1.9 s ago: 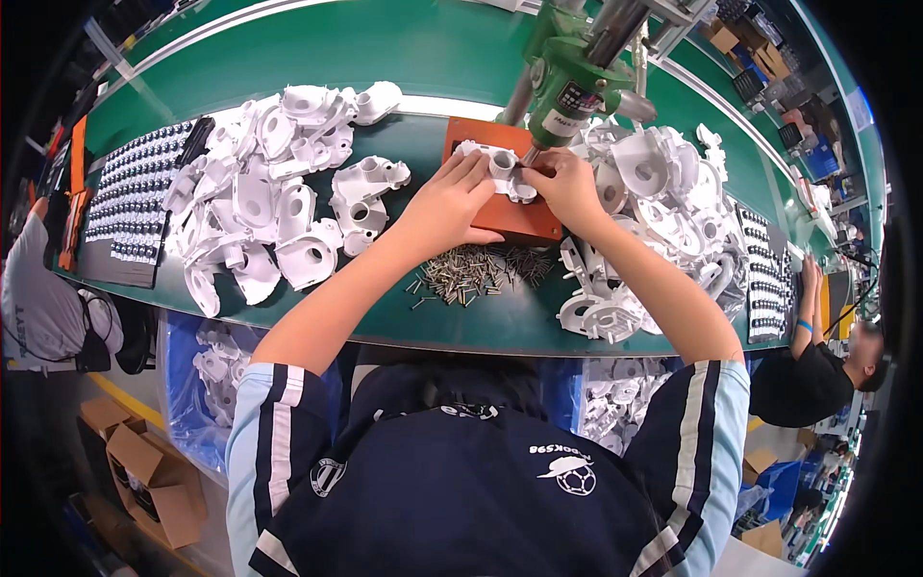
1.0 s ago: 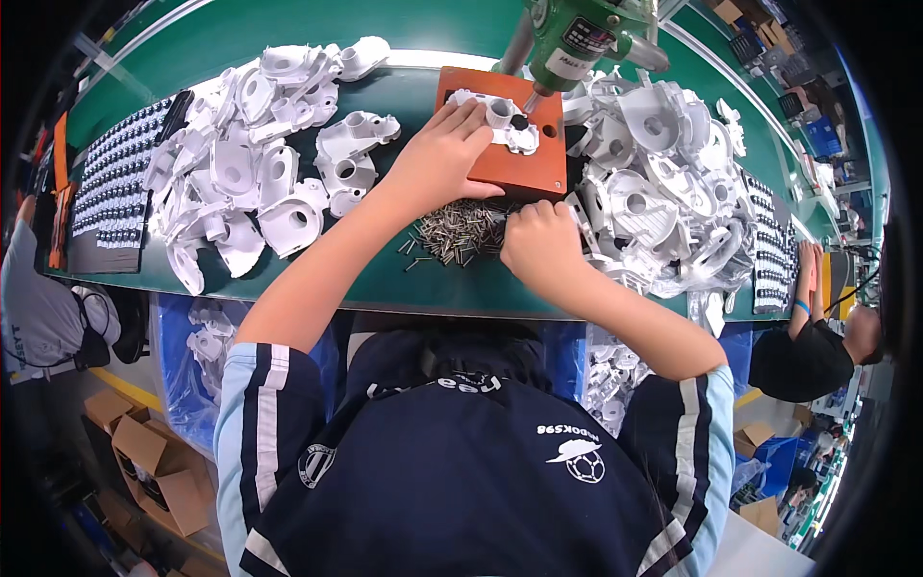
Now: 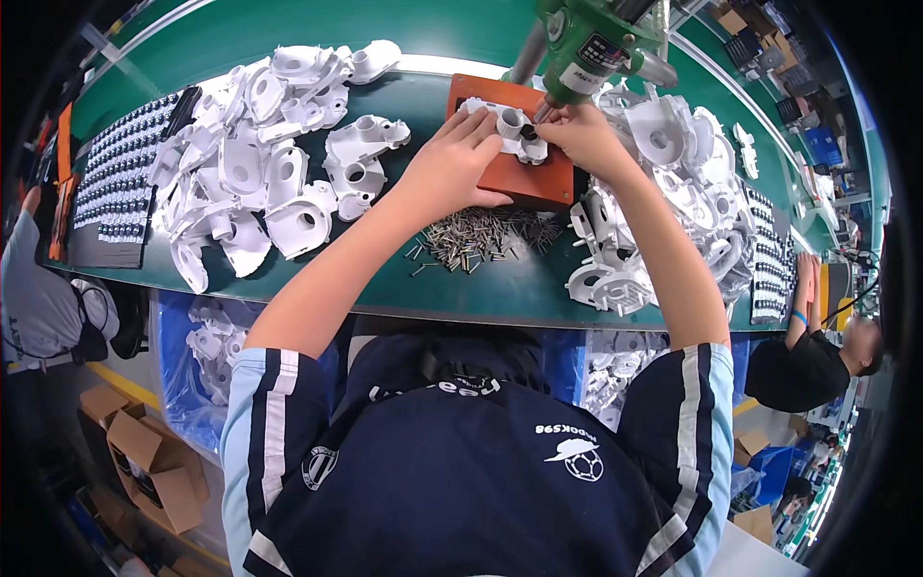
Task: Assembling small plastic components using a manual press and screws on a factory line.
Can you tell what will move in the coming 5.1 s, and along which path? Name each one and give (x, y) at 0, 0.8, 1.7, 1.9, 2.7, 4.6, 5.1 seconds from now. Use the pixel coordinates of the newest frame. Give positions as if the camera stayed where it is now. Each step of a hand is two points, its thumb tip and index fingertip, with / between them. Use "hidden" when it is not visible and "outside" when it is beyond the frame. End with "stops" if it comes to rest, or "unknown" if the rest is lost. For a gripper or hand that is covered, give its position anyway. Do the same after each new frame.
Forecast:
white plastic cover with round hole: hidden hidden (737, 148) (737, 148) (737, 148) (680, 145) (688, 141)
left hand: (500, 193)/(492, 142) (495, 195)/(490, 139) (498, 195)/(492, 140) (491, 195)/(488, 139) (424, 236)/(422, 171) (413, 287)/(381, 276) (332, 324)/(365, 312)
right hand: (536, 129)/(536, 116) (528, 126)/(536, 121) (527, 133)/(535, 133) (523, 143)/(530, 127) (791, 164)/(792, 169) (677, 151)/(675, 141) (672, 148)/(674, 138)

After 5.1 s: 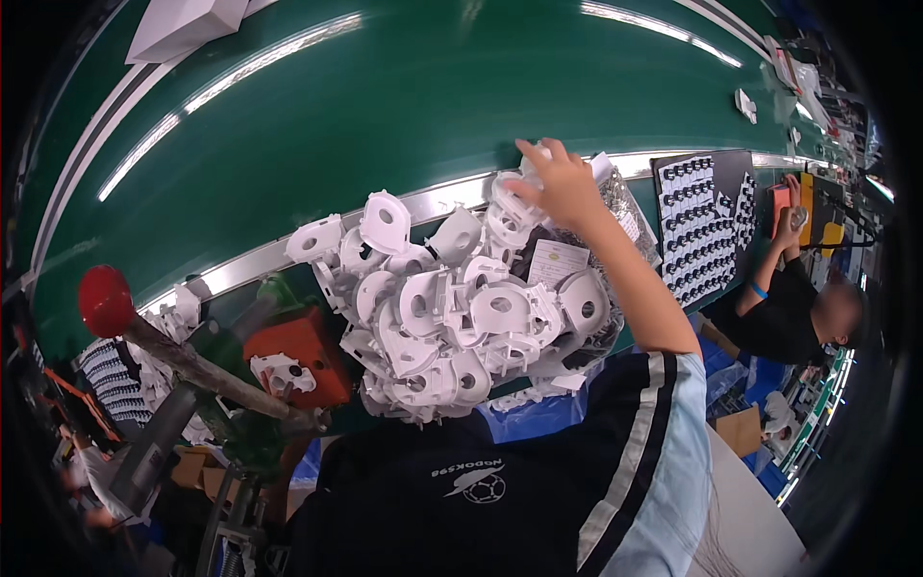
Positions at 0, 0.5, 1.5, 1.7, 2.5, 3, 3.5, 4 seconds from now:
white plastic cover with round hole: hidden hidden (647, 290) (648, 289) (579, 299) (497, 416) hidden hidden
left hand: (289, 425)/(302, 408) (290, 424)/(304, 402) (302, 416)/(289, 390) (304, 417)/(286, 388) (300, 414)/(274, 381) (295, 382)/(279, 359) (296, 367)/(278, 346) (296, 379)/(279, 360)
right hand: (508, 185)/(523, 145) (511, 171)/(520, 161) (638, 316)/(663, 276) (637, 309)/(663, 276) (571, 316)/(615, 274) (535, 430)/(547, 416) (446, 472)/(444, 457) (614, 115)/(613, 104)

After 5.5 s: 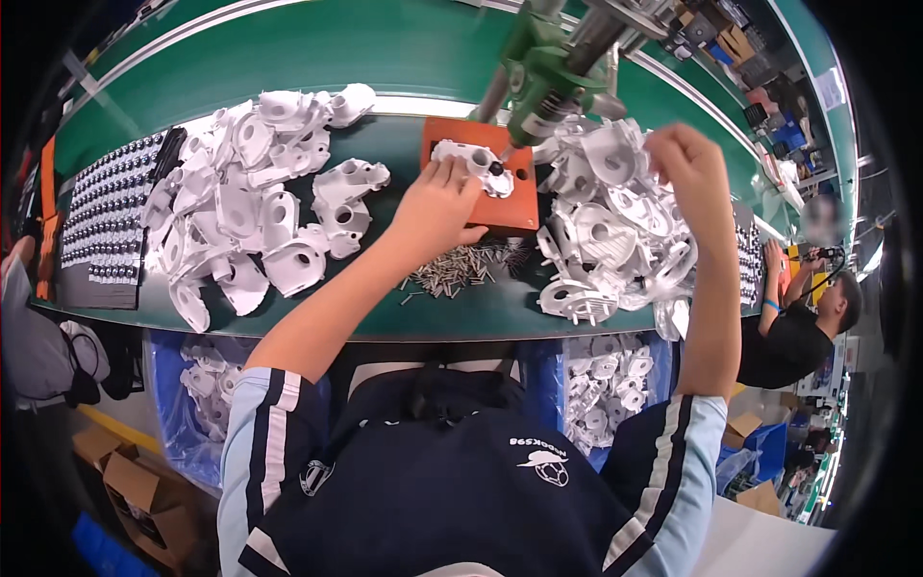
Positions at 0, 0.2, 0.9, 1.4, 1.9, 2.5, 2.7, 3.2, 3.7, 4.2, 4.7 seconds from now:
white plastic housing with black insert: (475, 166) (472, 164) (477, 161) (510, 170) (443, 68) (516, 62) (516, 62) (516, 62) (516, 62) (516, 62) hidden
metal press lever with red knob: (613, 65) (637, 57) (625, 198) (615, 58) stops
white plastic housing half: (350, 182) (350, 182) (350, 182) (350, 182) (350, 182) (366, 178) (368, 166) (446, 207) (522, 236) (480, 219) (429, 180)
white plastic cover with pegs: hidden hidden hidden (646, 158) (646, 157) (634, 151) (633, 151) (660, 175) (539, 239) (506, 244) (442, 235)
left hand: (476, 227)/(467, 177) (475, 229)/(479, 185) (477, 230)/(477, 182) (478, 180)/(481, 146) (411, 87)/(391, 54) (357, 184)/(351, 164) (353, 167)/(355, 149) (418, 195)/(422, 175) (496, 236)/(505, 208) (477, 252)/(466, 210) (411, 224)/(418, 192)
right hand: (665, 135)/(656, 148) (678, 39)/(666, 47) (587, 343)/(617, 337) (642, 2)/outside (644, 136)/(649, 128) (625, 147)/(642, 139) (638, 144)/(646, 135) (689, 178)/(668, 171) (533, 271)/(556, 200) (486, 287)/(536, 195) (583, 90)/(587, 89)

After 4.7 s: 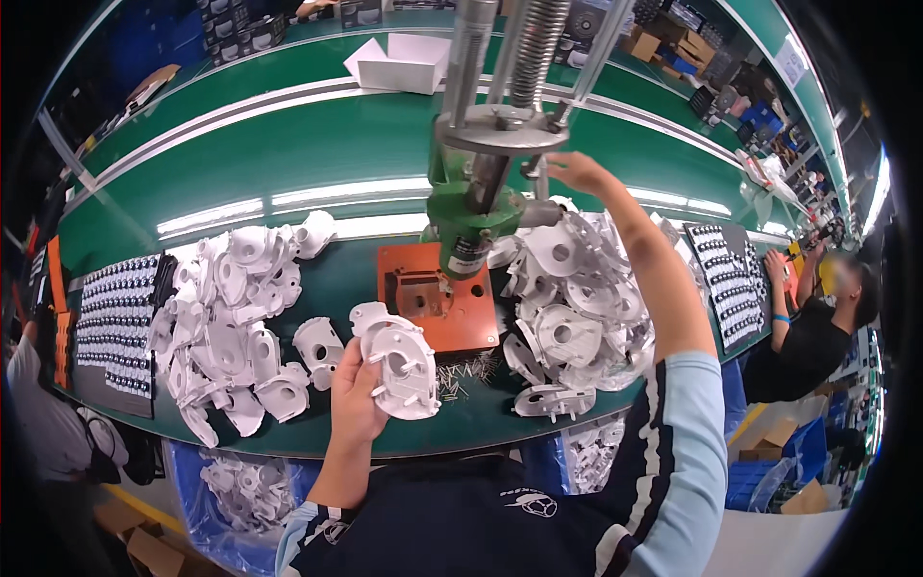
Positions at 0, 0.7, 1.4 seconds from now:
white plastic housing half: (375, 326) (362, 342) (453, 392)
white plastic cover with pegs: (401, 368) (400, 377) (485, 405)
left hand: (372, 360)/(377, 326) (373, 368)/(371, 344) (432, 396)/(439, 392)
right hand: (539, 170)/(544, 165) (554, 208)/(543, 199) (487, 401)/(502, 345)

